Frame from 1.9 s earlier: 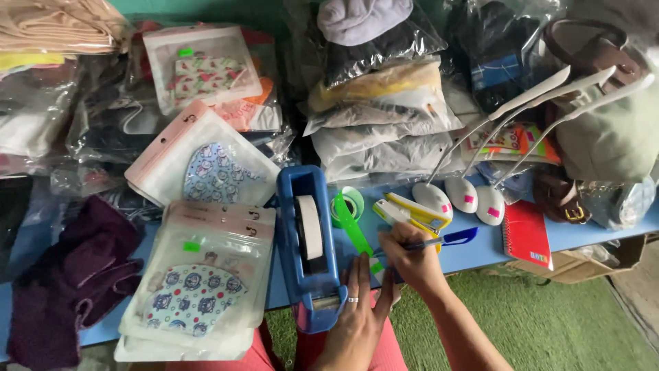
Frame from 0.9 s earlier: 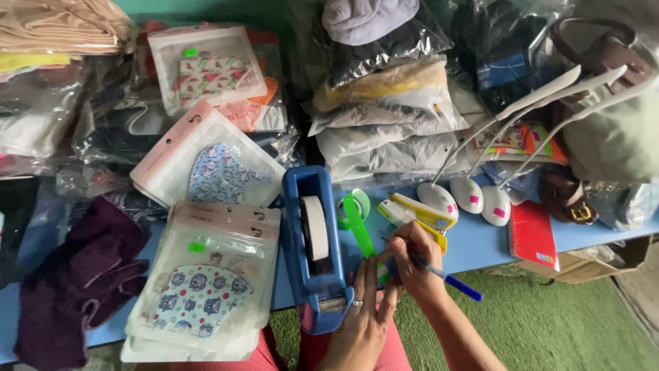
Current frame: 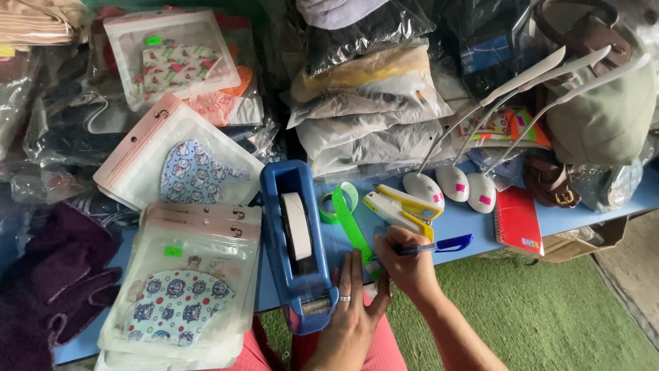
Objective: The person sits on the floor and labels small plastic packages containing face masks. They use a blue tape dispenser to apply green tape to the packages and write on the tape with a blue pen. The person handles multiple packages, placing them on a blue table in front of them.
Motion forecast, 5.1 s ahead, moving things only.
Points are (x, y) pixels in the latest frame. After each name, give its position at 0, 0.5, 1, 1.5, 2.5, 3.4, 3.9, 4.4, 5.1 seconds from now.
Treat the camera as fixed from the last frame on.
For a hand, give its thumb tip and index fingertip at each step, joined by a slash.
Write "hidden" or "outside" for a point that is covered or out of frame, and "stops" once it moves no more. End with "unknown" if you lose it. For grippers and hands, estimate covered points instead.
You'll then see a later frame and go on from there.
blue ballpoint pen: (424, 248) (423, 249) (424, 250) (425, 250) hidden hidden (453, 272) stops
roll of green labels: (340, 210) (340, 209) (340, 209) (340, 210) (344, 212) (368, 216) (384, 223) (370, 209) (359, 202)
left hand: (364, 310)/(388, 278) (368, 307)/(386, 277) (367, 309)/(385, 279) (370, 306)/(383, 278) (371, 313)/(391, 276) (422, 326)/(453, 273) (378, 214)/(357, 147) (363, 200)/(354, 137) (356, 178)/(339, 123)
right hand: (379, 243)/(392, 258) (379, 245)/(394, 260) (381, 245)/(396, 260) (383, 245)/(397, 260) (391, 264)/(391, 265) (409, 222)/(405, 225) (408, 208)/(396, 194) (386, 214)/(389, 201) (384, 199)/(385, 197)

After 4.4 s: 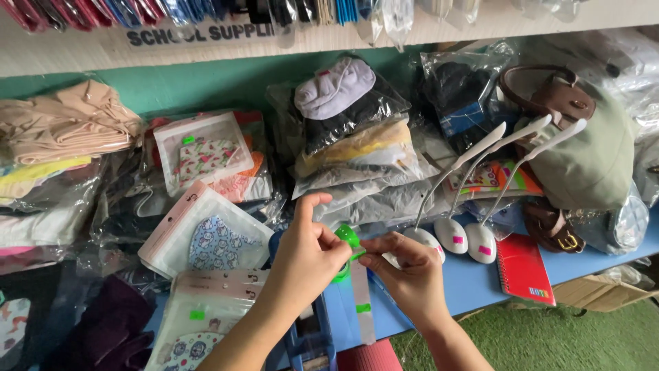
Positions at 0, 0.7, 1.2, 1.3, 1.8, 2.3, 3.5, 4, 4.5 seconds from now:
roll of green labels: (347, 258) (341, 256) (344, 259) (344, 260) (345, 259) (349, 259) (361, 251) (351, 240) (362, 263)
left hand: (340, 250)/(329, 201) (335, 233)/(319, 190) (341, 236)/(326, 192) (341, 237)/(326, 192) (342, 234)/(322, 190) (350, 236)/(333, 194) (363, 251)/(342, 206) (353, 250)/(350, 208) (361, 254)/(340, 205)
right hand: (362, 261)/(363, 250) (360, 248)/(357, 247) (361, 249)/(360, 243) (359, 249)/(359, 245) (366, 251)/(365, 248) (368, 247)/(372, 236) (376, 242)/(381, 232) (365, 250)/(365, 238) (386, 244)/(394, 235)

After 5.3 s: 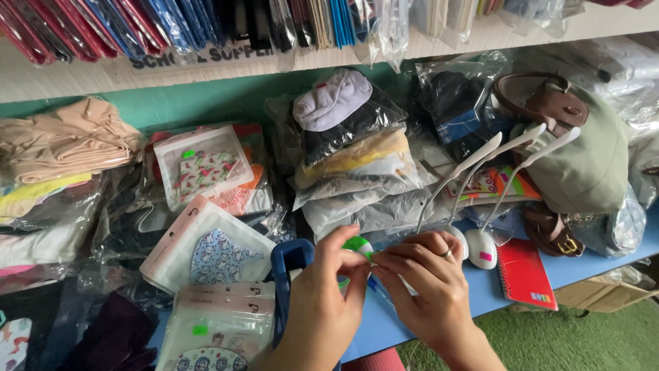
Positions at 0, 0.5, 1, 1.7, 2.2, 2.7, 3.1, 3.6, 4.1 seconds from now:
roll of green labels: (356, 251) (351, 250) (367, 264) (350, 261) (344, 260) (289, 300) stops
packaged blue patterned face mask: (209, 249) (209, 249) (209, 249) (209, 249) (209, 249) (209, 249) (226, 247) (220, 222) (288, 249)
small green price sticker: hidden hidden hidden (367, 238) (367, 242) (399, 247) (391, 257) (370, 256) (326, 242)
left hand: (366, 267)/(354, 229) (370, 271)/(371, 232) (360, 274)/(367, 257) (356, 277)/(364, 243) (348, 278)/(359, 250) (248, 233)/(231, 202) (185, 259)/(145, 248) (160, 224)/(153, 218) (233, 261)/(214, 203)
right hand: (376, 268)/(378, 260) (384, 269)/(382, 264) (397, 257)/(398, 256) (370, 259)/(382, 236) (376, 246)/(377, 250) (412, 248)/(406, 249) (402, 256)/(398, 256) (380, 266)/(380, 252) (330, 272)/(331, 251)

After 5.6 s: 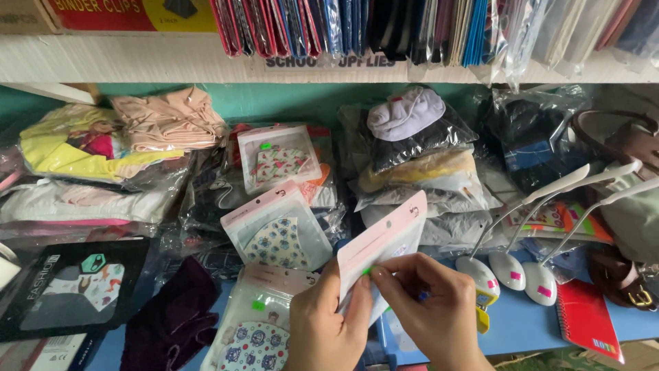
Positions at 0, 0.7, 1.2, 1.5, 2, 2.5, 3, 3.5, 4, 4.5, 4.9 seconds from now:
packaged blue patterned face mask: (381, 258) (346, 261) (269, 258) (252, 270) (231, 295) (225, 313) (250, 315) (270, 302) (317, 325) (331, 348) (306, 359)
small green price sticker: (368, 271) (329, 259) (253, 265) (237, 279) (211, 305) (204, 323) (229, 315) (249, 301) (294, 304) (311, 317) (292, 325)
left hand: (363, 286)/(356, 253) (325, 273)/(317, 252) (245, 283)/(234, 269) (233, 297)/(221, 280) (213, 319)/(200, 299) (209, 335)/(194, 312) (229, 323)/(223, 304) (248, 309)/(243, 293) (282, 303)/(295, 290) (293, 306)/(314, 284) (312, 326)/(316, 282)
right hand: (379, 278)/(383, 277) (412, 287)/(410, 291) (387, 358)/(389, 361) (384, 351)/(388, 356) (396, 348)/(422, 310) outside outside outside outside/(399, 357) (337, 324)/(330, 304) (333, 318)/(326, 298)

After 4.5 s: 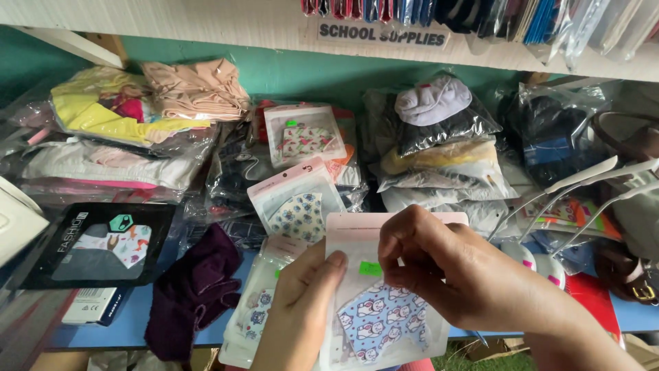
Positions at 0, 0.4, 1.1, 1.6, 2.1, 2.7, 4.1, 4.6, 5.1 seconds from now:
roll of green labels: (413, 261) (413, 261) (413, 261) (413, 261) (413, 261) (413, 261) (436, 260) (435, 258) (417, 259)
packaged blue patterned face mask: (386, 299) (377, 298) (369, 285) (337, 272) (258, 305) (305, 300) (337, 289) stops
packaged cream patterned face mask: (299, 206) (299, 206) (299, 206) (299, 206) (299, 206) (299, 206) (299, 206) (299, 206) (321, 200)
small green price sticker: (371, 269) (369, 266) (354, 262) (324, 263) (228, 272) (285, 275) (297, 273) stops
small green price sticker: hidden hidden hidden hidden hidden hidden (446, 265) (443, 265) (458, 254)
left hand: (341, 266)/(357, 250) (364, 281)/(365, 245) (347, 273)/(352, 249) (324, 275)/(314, 244) (222, 282)/(221, 250) (278, 280)/(264, 242) (439, 262)/(443, 260) (439, 260)/(443, 259) (319, 210)/(309, 182)
right hand: (394, 277)/(392, 257) (387, 274)/(386, 253) (373, 260)/(406, 200) (380, 238)/(403, 176) (449, 265)/(460, 223) (463, 309)/(461, 297) (442, 274)/(447, 266) (452, 270)/(455, 268) (469, 268)/(472, 259)

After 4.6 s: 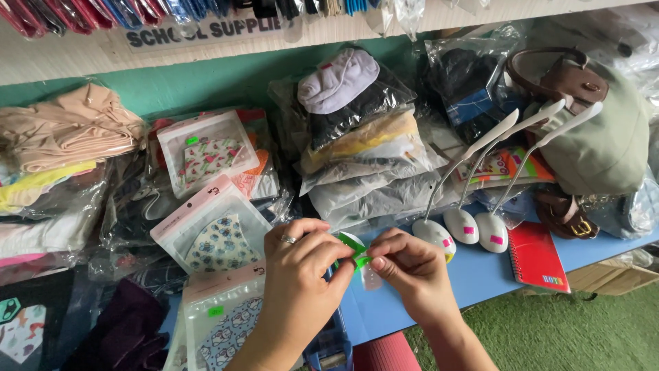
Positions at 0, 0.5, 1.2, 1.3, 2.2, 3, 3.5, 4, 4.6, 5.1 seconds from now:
roll of green labels: (355, 254) (342, 256) stops
packaged cream patterned face mask: (214, 234) (215, 227) (196, 200) (210, 199) (287, 259) (233, 274) (187, 277) (173, 290) (167, 298) (174, 303)
small green price sticker: (362, 261) (382, 240) (371, 248) (362, 249) (243, 258) (182, 289) (139, 310) (119, 329) (107, 341) (114, 346)
left hand: (350, 261)/(349, 261) (222, 233)/(197, 207) (156, 218)/(159, 215) (164, 215)/(174, 215) (235, 275)/(246, 282) (186, 313)/(134, 269) (142, 334)/(80, 297) (123, 353)/(48, 316) (112, 366)/(35, 335) outside/(48, 335)
right hand: (373, 263)/(374, 261) (397, 252)/(396, 243) (384, 258)/(381, 253) (367, 260)/(361, 252) (276, 287)/(250, 249) (354, 295)/(346, 273) (340, 337)/(346, 287) (348, 333)/(355, 339) (359, 324)/(355, 312) (381, 352)/(402, 319)

